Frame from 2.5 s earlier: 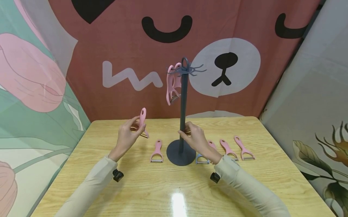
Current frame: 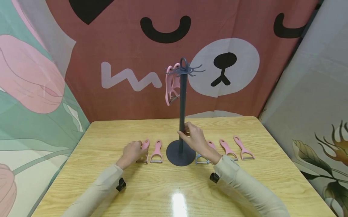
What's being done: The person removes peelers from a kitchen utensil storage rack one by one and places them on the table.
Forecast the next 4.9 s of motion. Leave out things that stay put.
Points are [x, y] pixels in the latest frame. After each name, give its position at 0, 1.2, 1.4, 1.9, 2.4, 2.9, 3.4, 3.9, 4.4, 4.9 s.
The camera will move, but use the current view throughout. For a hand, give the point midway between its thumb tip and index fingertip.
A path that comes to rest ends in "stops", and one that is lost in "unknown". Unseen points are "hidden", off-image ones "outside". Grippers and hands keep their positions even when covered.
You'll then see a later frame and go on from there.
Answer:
left hand: [146, 151] [145, 148] [145, 143] [147, 138] [149, 134] [151, 130] [152, 125] [156, 117] [158, 111] [161, 105]

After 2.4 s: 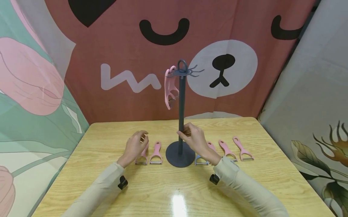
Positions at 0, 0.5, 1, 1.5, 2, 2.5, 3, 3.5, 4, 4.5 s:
left hand: [149, 136] [151, 131] [152, 126] [155, 118] [157, 112] [160, 106] [161, 100] [165, 95] [170, 96] [172, 97]

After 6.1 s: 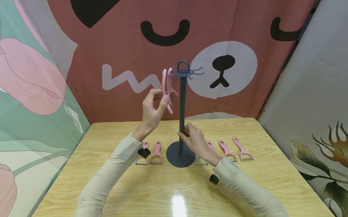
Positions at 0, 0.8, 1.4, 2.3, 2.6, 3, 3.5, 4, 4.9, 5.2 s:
pink peeler: [165, 92] [159, 93] [156, 96] [153, 100] [152, 101] [152, 103] [151, 106] [148, 109] [140, 117] [136, 119]
left hand: [167, 95] [161, 97] [159, 100] [156, 103] [155, 104] [154, 107] [154, 110] [151, 113] [142, 120] [139, 122]

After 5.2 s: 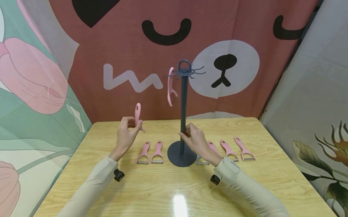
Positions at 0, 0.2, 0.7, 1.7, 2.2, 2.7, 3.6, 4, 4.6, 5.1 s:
pink peeler: [138, 119] [137, 121] [133, 127] [132, 144] [132, 149] [132, 151] stops
left hand: [140, 122] [139, 124] [135, 130] [134, 146] [133, 150] [133, 153] [132, 149] [138, 136] [144, 132] [147, 128]

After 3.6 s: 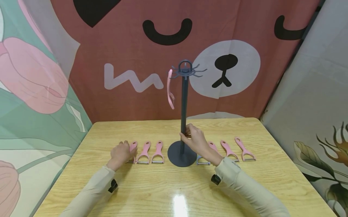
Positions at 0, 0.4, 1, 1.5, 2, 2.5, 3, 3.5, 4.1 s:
left hand: [132, 149] [138, 137] [144, 132] [147, 128] [152, 121] [159, 114] [164, 103] [167, 94] [169, 93]

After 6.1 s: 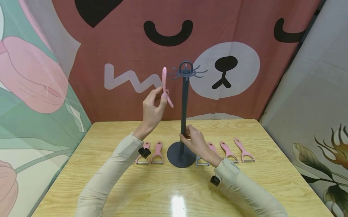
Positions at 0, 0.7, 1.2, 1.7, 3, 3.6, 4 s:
pink peeler: [165, 88] [160, 92] [157, 96] [153, 100] [143, 111] [139, 120] [133, 127]
left hand: [167, 92] [163, 96] [160, 99] [156, 103] [146, 114] [141, 122] [134, 129]

